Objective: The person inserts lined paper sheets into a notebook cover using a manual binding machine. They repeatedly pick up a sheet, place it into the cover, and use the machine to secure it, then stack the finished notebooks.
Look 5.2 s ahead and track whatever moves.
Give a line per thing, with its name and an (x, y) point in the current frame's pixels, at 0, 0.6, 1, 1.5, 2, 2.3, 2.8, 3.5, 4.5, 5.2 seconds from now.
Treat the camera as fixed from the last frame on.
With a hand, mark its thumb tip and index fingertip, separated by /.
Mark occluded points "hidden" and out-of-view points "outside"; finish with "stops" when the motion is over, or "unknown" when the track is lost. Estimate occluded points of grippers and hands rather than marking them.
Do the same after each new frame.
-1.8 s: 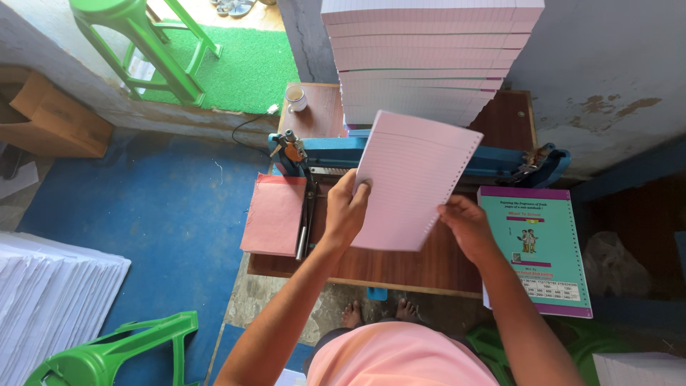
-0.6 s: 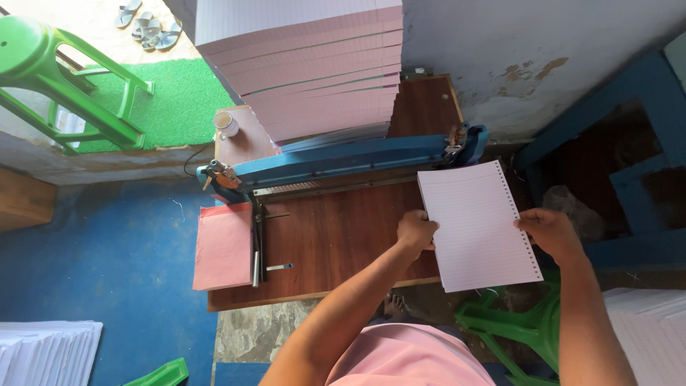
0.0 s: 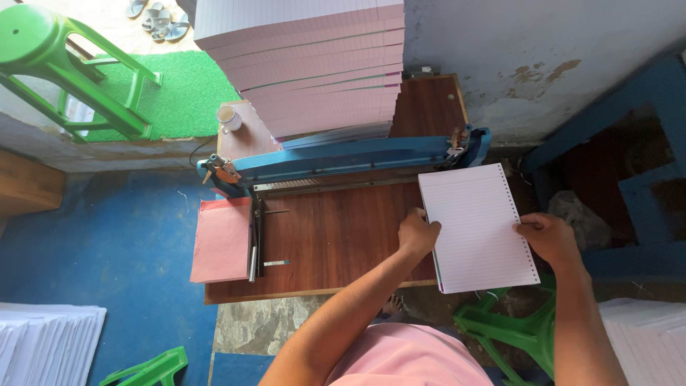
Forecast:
bunch of lined paper sheets: (477, 227) (477, 227) (476, 226) (456, 226) stops
bunch of lined paper sheets: hidden hidden hidden hidden outside outside outside outside outside (307, 157)
left hand: (435, 227)/(424, 217) (454, 225)/(431, 216) (428, 211)/(404, 200) (355, 160)/(362, 154) (319, 146)/(328, 138) (319, 145)/(327, 138) (319, 135)/(331, 126) outside (250, 43)/(275, 58) (282, 218)/(297, 220)
right hand: (514, 227)/(522, 221) (505, 209)/(505, 218) (525, 173)/(539, 167) (388, 7)/(388, 2) (337, 4)/outside outside outside outside (376, 23)/(375, 33) (380, 208)/(372, 201)

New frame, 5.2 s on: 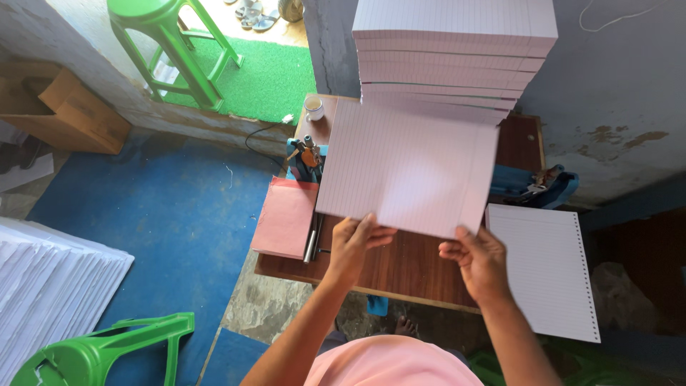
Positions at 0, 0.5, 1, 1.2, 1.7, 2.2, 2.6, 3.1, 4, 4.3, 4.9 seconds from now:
bunch of lined paper sheets: (407, 166) (391, 239) (391, 226) (389, 222) (379, 218) stops
left hand: (370, 215)/(381, 221) (368, 269)/(374, 279) (369, 251)/(376, 259) (369, 243)/(375, 250) (360, 236)/(366, 244) (357, 241)/(361, 244) stops
right hand: (464, 231)/(455, 222) (436, 277)/(433, 280) (432, 260)/(429, 261) (429, 251)/(426, 252) (419, 244)/(415, 245) (419, 243)/(415, 245) (429, 248)/(424, 253) stops

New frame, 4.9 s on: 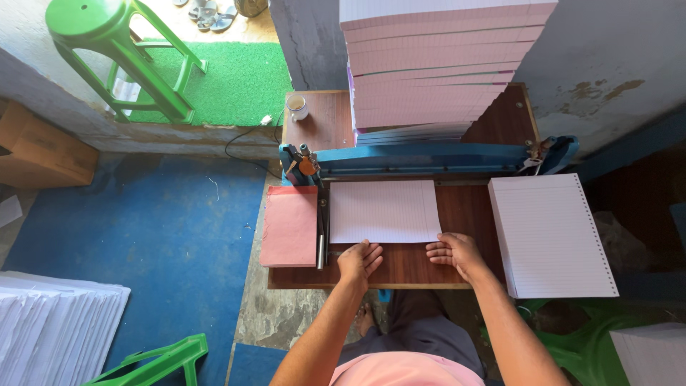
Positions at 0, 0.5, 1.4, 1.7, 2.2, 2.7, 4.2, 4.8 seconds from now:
bunch of lined paper sheets: (384, 211) (384, 212) (390, 220) (394, 216) (442, 196) (486, 204) (552, 239) (556, 238)
left hand: (365, 238)/(370, 240) (365, 239)/(369, 240) (390, 260)/(390, 235) (389, 242)/(395, 228) (410, 201)/(417, 185) (441, 194)/(444, 190) (515, 230)/(508, 225) (536, 230)/(507, 222)
right hand: (440, 231)/(433, 237) (437, 235)/(431, 240) (439, 247)/(428, 249) (444, 230)/(432, 233) (460, 204)/(452, 195) (518, 213)/(513, 203) (586, 239)/(591, 231) (593, 213)/(579, 227)

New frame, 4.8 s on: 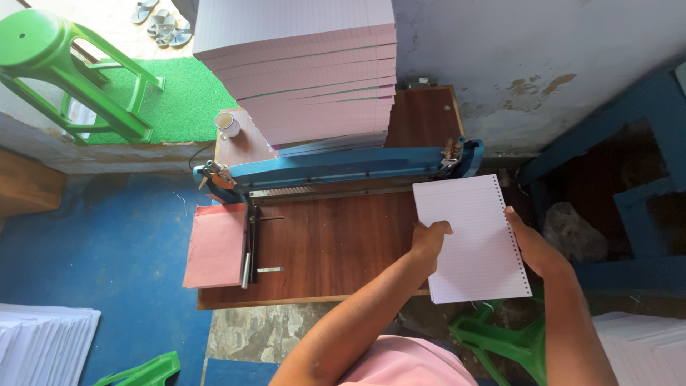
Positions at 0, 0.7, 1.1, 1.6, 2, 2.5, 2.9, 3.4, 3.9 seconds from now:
bunch of lined paper sheets: (471, 238) (468, 238) (454, 241) stops
left hand: (451, 231)/(432, 223) (424, 217)/(403, 212) (366, 171)/(370, 176) (321, 151)/(332, 149) (321, 153)/(331, 151) (317, 146)/(329, 145) (307, 80)/(328, 74) outside/(288, 2) (268, 8)/(292, 18)
right hand: (506, 210)/(502, 223) (531, 187)/(546, 179) (450, 91)/(455, 81) (321, 26)/(329, 12) (328, 19)/(335, 12) (332, 14)/(338, 1) (335, 3)/(340, 2) outside (349, 13)/(343, 11)

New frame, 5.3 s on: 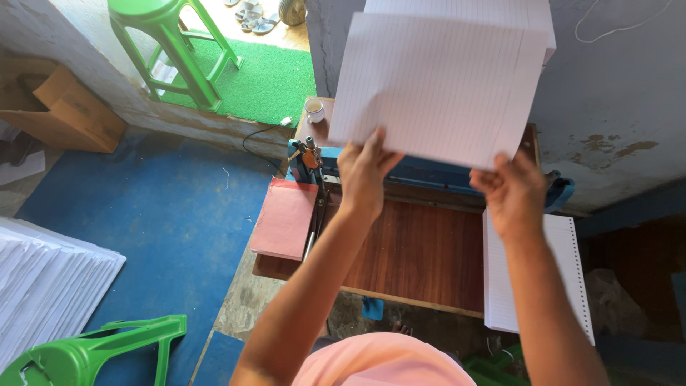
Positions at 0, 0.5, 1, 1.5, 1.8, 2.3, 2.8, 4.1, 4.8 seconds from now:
bunch of lined paper sheets: (439, 89) (389, 210) (381, 243) (386, 228) (382, 222) stops
left hand: (378, 132)/(382, 131) (354, 220)/(361, 220) (352, 265)/(359, 268) (359, 244)/(363, 247) (356, 235)/(361, 239) (352, 234)/(356, 237) (362, 236)/(357, 239) stops
right hand: (503, 154)/(492, 147) (448, 240)/(439, 234) (432, 277)/(428, 277) (431, 259)/(430, 262) (427, 249)/(424, 251) (422, 247)/(418, 249) (422, 245)/(419, 248) (421, 223)/(425, 218) (429, 222)/(426, 217)

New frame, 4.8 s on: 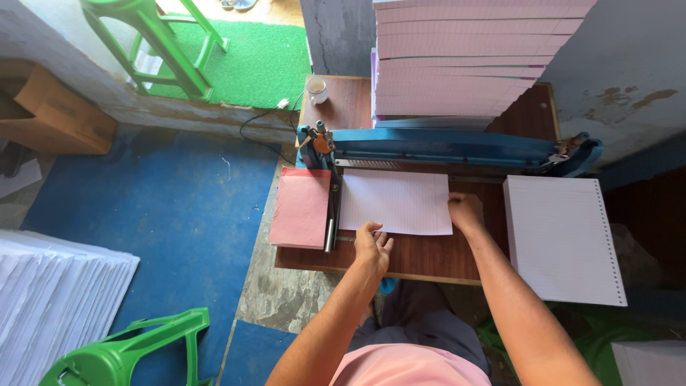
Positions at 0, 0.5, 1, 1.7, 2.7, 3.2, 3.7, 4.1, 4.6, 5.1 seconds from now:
bunch of lined paper sheets: (396, 202) (395, 201) (396, 202) (395, 202) (431, 196) (471, 177) (515, 229) (548, 242) (559, 241) (558, 242)
left hand: (379, 221)/(374, 224) (377, 219)/(373, 226) (378, 220)/(373, 228) (377, 230)/(383, 232) (424, 204)/(435, 189) (445, 172)/(447, 165) (490, 218)/(486, 218) (511, 233)/(511, 235) (528, 236)/(525, 234) (535, 227)/(508, 227)
right hand: (448, 196)/(444, 191) (449, 196)/(444, 191) (450, 198)/(444, 193) (439, 218)/(441, 217) (485, 203)/(468, 207) (504, 193)/(496, 183) (560, 231)/(555, 224) (586, 242)/(594, 232) (593, 241)/(600, 231) (620, 213)/(600, 228)

